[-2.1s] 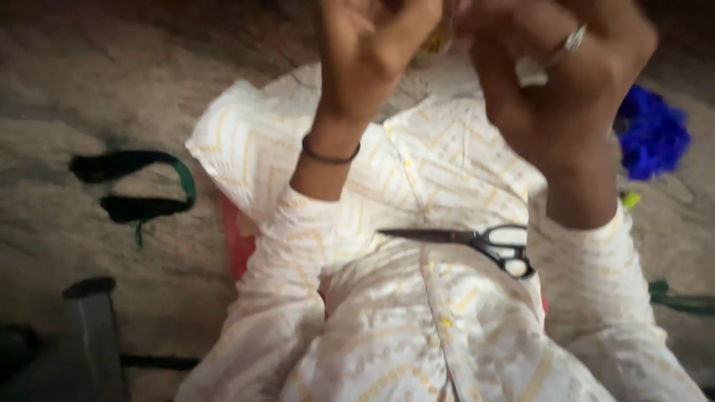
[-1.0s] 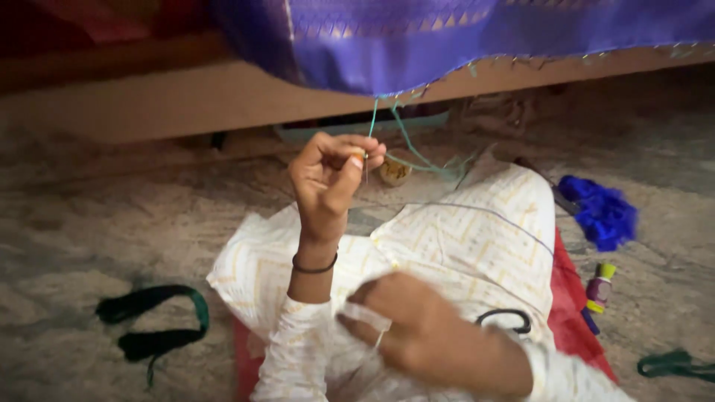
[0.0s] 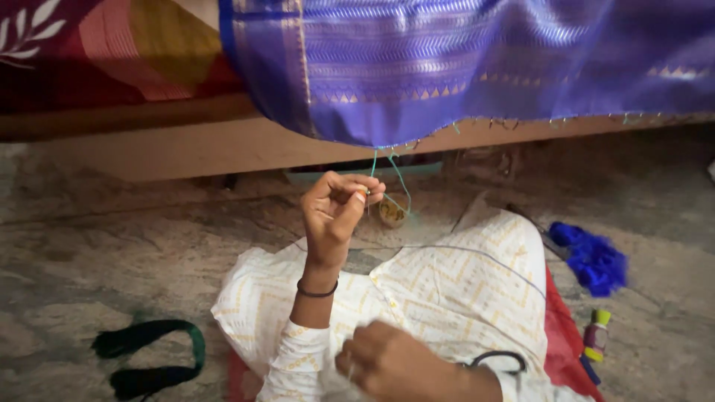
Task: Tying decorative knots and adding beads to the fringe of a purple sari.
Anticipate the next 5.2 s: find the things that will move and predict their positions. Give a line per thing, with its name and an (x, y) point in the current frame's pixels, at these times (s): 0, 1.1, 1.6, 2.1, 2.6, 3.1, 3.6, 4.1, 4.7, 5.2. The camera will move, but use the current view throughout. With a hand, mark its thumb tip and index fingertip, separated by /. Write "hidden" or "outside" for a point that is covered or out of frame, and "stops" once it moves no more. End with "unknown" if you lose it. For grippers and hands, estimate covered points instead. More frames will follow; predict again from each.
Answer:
teal thread strand: (391, 173) (378, 182) (383, 190) (364, 198) (363, 198) (372, 217) (380, 147) (373, 207) (364, 146) (363, 220)
left hand: (359, 189)/(359, 190) (349, 171)/(348, 175) (351, 176)/(349, 180) (353, 177)/(352, 180) (352, 183)/(353, 181) (372, 153)/(374, 156) (370, 159)/(375, 154) (370, 146)/(370, 160) (360, 155)/(360, 162) (356, 142)/(366, 154)
right hand: (355, 366)/(355, 359) (453, 240)/(451, 231) (436, 215)/(432, 202) (397, 385)/(392, 381) (367, 278)/(357, 274) (394, 315)/(395, 303) (378, 154)/(364, 157) (386, 162)/(389, 157) (383, 154)/(377, 149) (373, 173)/(373, 157)

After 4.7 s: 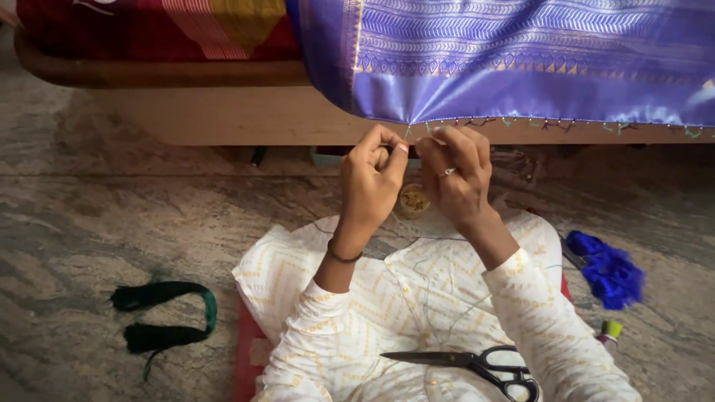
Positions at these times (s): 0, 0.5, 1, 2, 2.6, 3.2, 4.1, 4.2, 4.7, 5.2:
teal thread strand: (408, 136) (399, 209) (397, 217) (399, 211) (410, 203) (437, 139) (397, 205) (396, 204) (399, 207) (428, 153)
left hand: (403, 145)/(402, 151) (402, 130)/(409, 144) (418, 148)/(421, 140) (415, 139)/(419, 132) (421, 136)/(418, 132) (430, 138)/(426, 134) (416, 140)/(423, 138) (415, 152)/(417, 147) (402, 154)/(403, 155) (419, 154)/(420, 156)
right hand: (424, 147)/(421, 141) (414, 165)/(417, 147) (430, 143)/(429, 138) (432, 147)/(451, 125) (440, 136)/(436, 129) (451, 133)/(440, 126) (431, 149)/(434, 141) (431, 161)/(434, 155) (442, 157)/(433, 162) (445, 156)/(438, 158)

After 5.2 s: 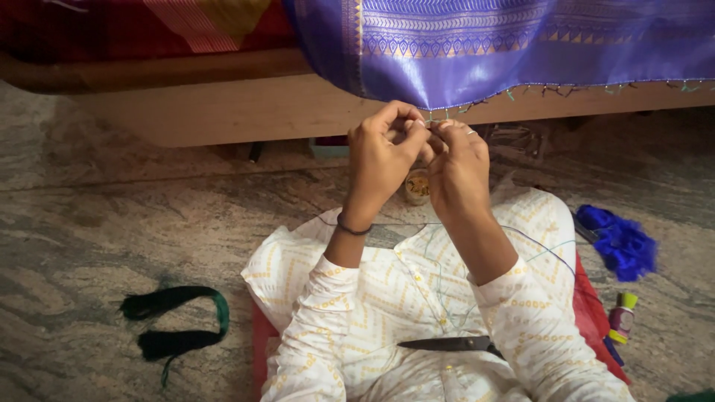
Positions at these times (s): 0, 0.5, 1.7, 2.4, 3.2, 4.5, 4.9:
black-handled scissors: (469, 344) (469, 344) (469, 344) (469, 344) (469, 344) (513, 165) (507, 266)
teal thread strand: (429, 121) (417, 184) (407, 185) (414, 128) (436, 139) (430, 156) (392, 175)
left hand: (420, 122)/(422, 123) (421, 110)/(418, 132) (422, 113)/(428, 111) (392, 134)/(395, 133) (420, 112)/(423, 109) (408, 124)/(406, 125) (357, 139)/(356, 137)
right hand: (447, 123)/(440, 126) (446, 119)/(443, 120) (435, 126)/(443, 113) (439, 125)/(435, 133) (507, 344)/(506, 328) (519, 217)/(556, 208) (511, 300)/(525, 288)

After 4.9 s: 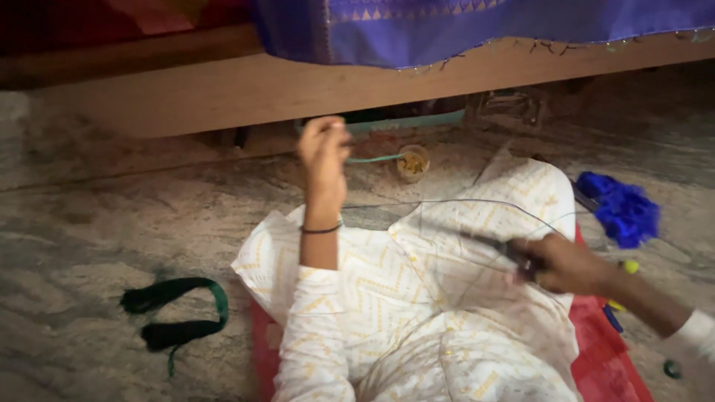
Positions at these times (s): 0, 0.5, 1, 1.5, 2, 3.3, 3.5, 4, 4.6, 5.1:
black-handled scissors: (497, 246) (490, 276) (473, 275) stops
teal thread strand: (374, 160) (301, 224) (498, 225) stops
dark purple thread strand: (469, 201) (469, 201) (488, 174) (426, 162) (358, 189) (293, 191) (273, 176) (136, 191) (173, 224) (186, 219)
sewing needle: hidden hidden hidden hidden hidden hidden hidden (407, 135) (393, 142) (392, 141)
left hand: (337, 124)/(337, 122) (232, 185)/(219, 179) (470, 204)/(469, 179) (274, 155)/(265, 159) (338, 197)/(327, 191) (421, 155)/(418, 153) (432, 142)/(432, 144) (384, 127)/(404, 127) (376, 129)/(396, 131) (377, 132)/(395, 130)
right hand: (504, 280)/(519, 266) (541, 311)/(536, 293) (496, 200)/(492, 195) (518, 191)/(513, 192) (595, 125)/(592, 126) (480, 204)/(477, 202) (475, 175)/(473, 169) (412, 158)/(412, 147) (398, 166)/(399, 156) (397, 164)/(396, 154)

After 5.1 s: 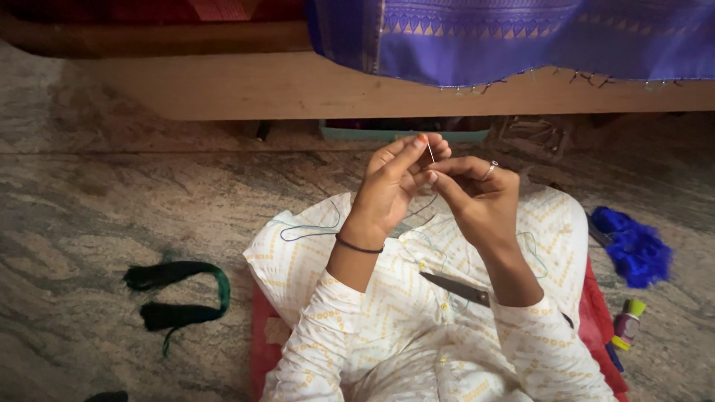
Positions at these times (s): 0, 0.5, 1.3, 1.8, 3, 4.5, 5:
dark purple thread strand: (313, 230) (316, 234) (311, 230) (310, 227) (456, 96) (423, 206) (433, 107)
sewing needle: (431, 152) (442, 135) (438, 110) (437, 109) hidden (412, 288) hidden
left hand: (416, 140)/(434, 140) (431, 145)/(431, 138) (426, 102)/(431, 108) (425, 98)/(430, 105) (435, 132)/(447, 128) (423, 109)/(436, 106) (416, 126)/(420, 120)
right hand: (434, 175)/(434, 166) (462, 130)/(459, 123) (442, 119)/(445, 114) (438, 115)/(442, 110) (653, 213)/(664, 214) (413, 308)/(415, 308) (476, 168)/(458, 160)

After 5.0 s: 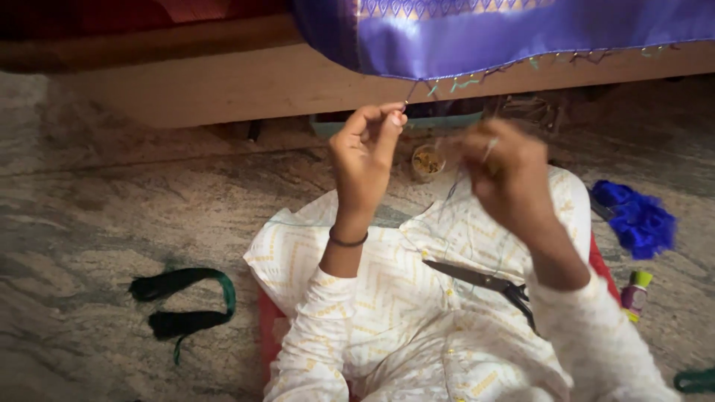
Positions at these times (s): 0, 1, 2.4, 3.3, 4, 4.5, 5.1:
dark purple thread strand: (411, 95) (465, 195) (394, 202) (414, 94) (395, 224) (393, 218) (403, 230)
left hand: (395, 115)/(399, 109) (398, 147)/(397, 149) (370, 117)/(375, 119) (383, 122)/(388, 125) (405, 113)/(409, 115) (401, 102)/(401, 106) (414, 65)/(415, 96)
right hand: (460, 155)/(440, 148) (431, 119)/(419, 120) (423, 331)/(416, 333) (388, 324)/(386, 323) (415, 185)/(412, 178) (440, 105)/(444, 99) (424, 120)/(419, 112)

